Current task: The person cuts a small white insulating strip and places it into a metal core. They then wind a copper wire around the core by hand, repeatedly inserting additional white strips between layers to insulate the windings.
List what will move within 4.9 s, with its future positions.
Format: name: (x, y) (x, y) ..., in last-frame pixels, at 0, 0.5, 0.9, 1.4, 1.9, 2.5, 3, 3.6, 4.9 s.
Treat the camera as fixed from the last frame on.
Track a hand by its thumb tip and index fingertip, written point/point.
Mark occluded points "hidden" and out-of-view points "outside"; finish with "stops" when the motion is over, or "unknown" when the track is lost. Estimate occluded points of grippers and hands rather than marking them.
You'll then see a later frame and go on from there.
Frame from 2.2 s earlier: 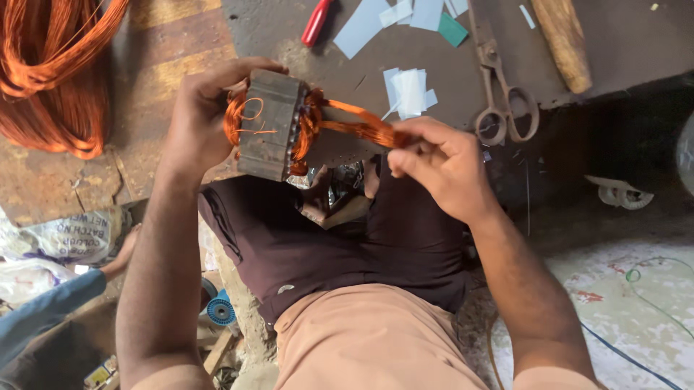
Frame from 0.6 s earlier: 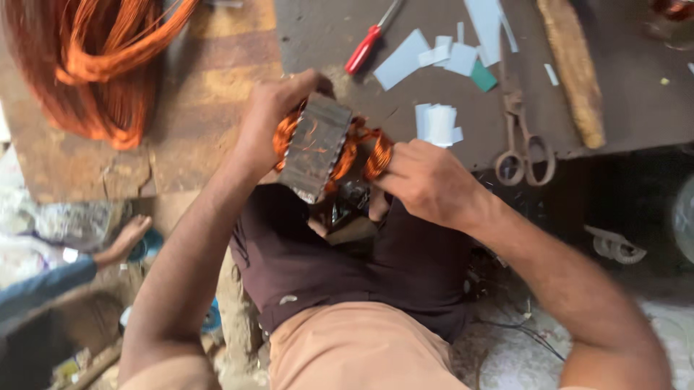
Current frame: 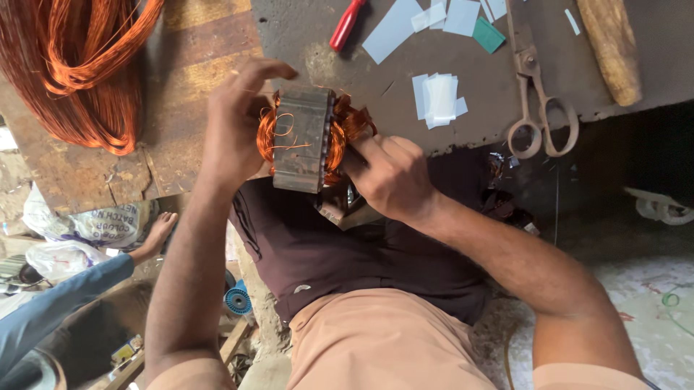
small copper wire coil: (357, 125) (356, 126) (356, 124) (353, 118) (349, 114) (346, 113) (344, 114) (343, 117) (338, 113)
left hand: (298, 113)/(289, 73) (282, 124)/(269, 93) (318, 142)/(320, 127) (317, 144)/(316, 125) (307, 144)/(310, 124) (303, 144)/(306, 127) (302, 137)/(306, 121) (294, 138)/(299, 117) (287, 140)/(286, 118)
right hand: (350, 162)/(347, 155) (362, 147)/(368, 149) (353, 154)/(350, 147) (357, 153)/(349, 139) (357, 147)/(364, 145) (345, 140)/(351, 129) (342, 144)/(350, 132) stops

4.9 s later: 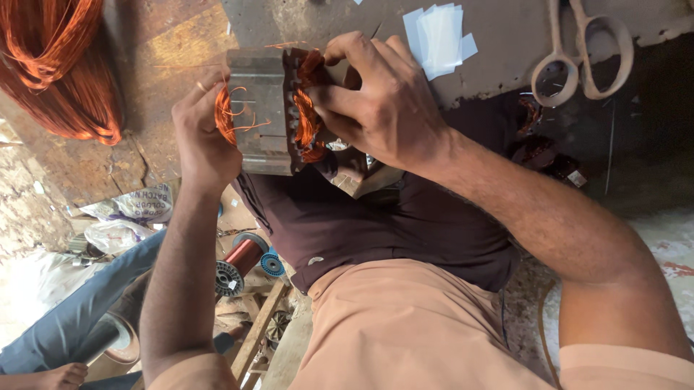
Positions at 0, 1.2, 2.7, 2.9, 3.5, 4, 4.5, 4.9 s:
metal stator core with copper windings: (264, 110) (281, 109) stops
small white insulating strip: hidden hidden (417, 148) (374, 187) (358, 236) hidden hidden hidden
left hand: (262, 112)/(253, 86) (290, 100)/(282, 37) (322, 200)/(306, 179) (364, 196)/(365, 172) (332, 231)/(331, 229) (219, 168)/(216, 165) (230, 138)/(229, 134) (245, 95)/(231, 75)
right hand: (319, 113)/(326, 101) (353, 140)/(352, 129) (437, 149)/(441, 137) (387, 191)/(388, 176) (367, 232)/(368, 219) (338, 128)/(339, 119) (338, 121)/(336, 115) (340, 118)/(341, 113)

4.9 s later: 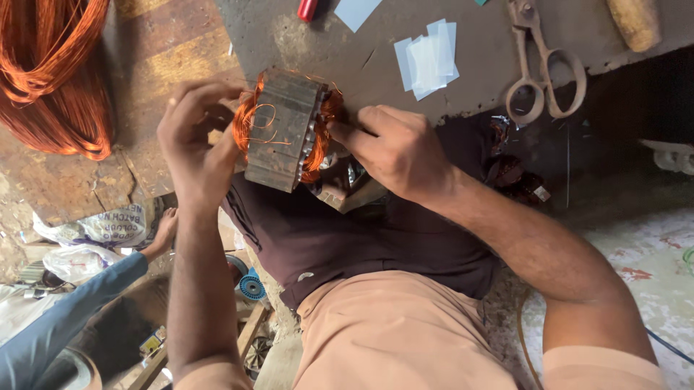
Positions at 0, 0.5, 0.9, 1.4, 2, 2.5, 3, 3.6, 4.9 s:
metal stator core with copper windings: (284, 130) (283, 131) (283, 130) (282, 130) (275, 128) (262, 122) (286, 127) (291, 130) (299, 132)
left hand: (249, 114)/(236, 95) (280, 120)/(273, 73) (290, 122)/(287, 66) (283, 119)/(282, 80) (255, 118)/(240, 113) (219, 103)/(216, 100) (284, 116)/(287, 55) (293, 133)/(240, 71) (273, 107)/(282, 92)
right hand: (340, 136)/(342, 131) (335, 135)/(346, 137) (338, 138)/(335, 124) (336, 135)/(340, 132) (341, 138)/(327, 127) (342, 134)/(332, 128) (346, 145)/(360, 140) (351, 119)/(361, 108) (331, 114)/(340, 97)

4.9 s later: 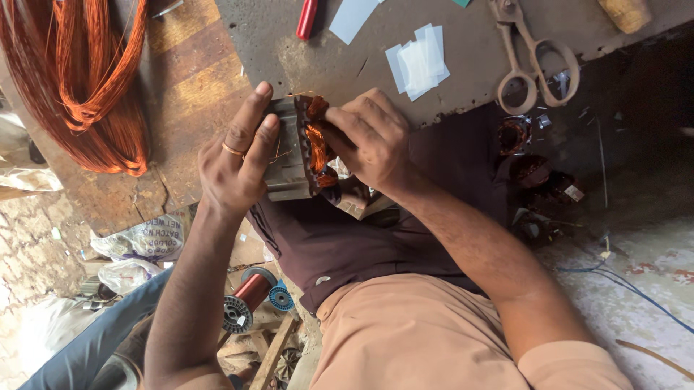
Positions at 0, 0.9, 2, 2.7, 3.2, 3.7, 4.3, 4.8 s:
metal stator core with copper windings: (288, 148) (286, 152) (289, 154) (291, 150) (298, 138) (293, 141) (303, 143) (300, 144)
left hand: (269, 126)/(273, 113) (264, 131)/(264, 84) (281, 130)/(270, 100) (252, 125)/(240, 76) (308, 150)/(283, 51) (277, 133)/(253, 51) (283, 125)/(296, 136) (294, 125)/(298, 140)
right hand: (324, 129)/(329, 113) (319, 128)/(323, 84) (337, 119)/(339, 84) (305, 203)/(321, 179) (365, 141)/(353, 126) (326, 142)/(317, 78) (343, 155)/(348, 140) (336, 158)/(344, 148)

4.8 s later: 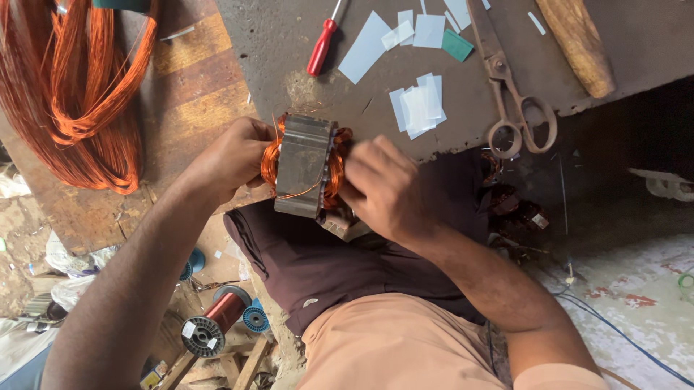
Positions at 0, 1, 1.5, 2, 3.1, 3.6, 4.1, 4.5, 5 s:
left hand: (296, 147)/(298, 161) (292, 156)/(292, 164) (296, 162)/(303, 141) (288, 169)/(299, 158) (285, 166)/(293, 148) (282, 165)/(290, 146) (282, 164)/(283, 146) (287, 145)/(288, 131) (291, 142)/(289, 131)
right hand: (339, 181)/(348, 172) (366, 201)/(351, 185) (338, 178)/(341, 165) (344, 182)/(339, 162) (339, 176)/(342, 165) (341, 173)/(342, 162) (341, 176)/(346, 169) (342, 199)/(333, 186) (340, 192)/(344, 182)

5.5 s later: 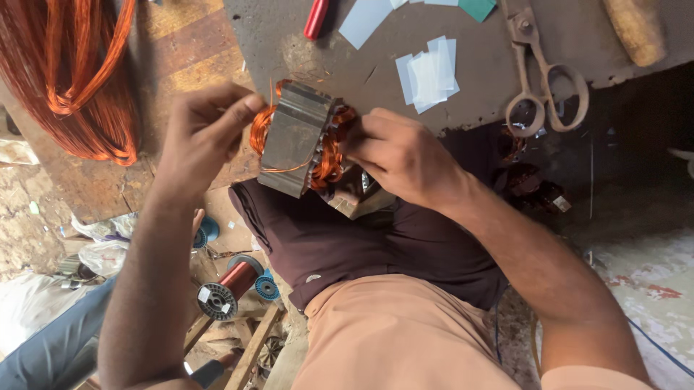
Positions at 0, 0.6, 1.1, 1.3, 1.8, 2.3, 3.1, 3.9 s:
left hand: (258, 102)/(268, 105) (291, 132)/(297, 107) (274, 136)/(280, 118) (279, 130)/(278, 115) (279, 124)/(281, 106) (280, 123)/(280, 102) (283, 117)/(285, 102) (296, 119)/(302, 87)
right hand: (351, 155)/(356, 150) (341, 150)/(348, 141) (331, 174)/(349, 165) (331, 168)/(345, 155) (333, 156)/(335, 143) (335, 175)/(329, 163) (335, 178)/(330, 163) (338, 167)/(336, 162)

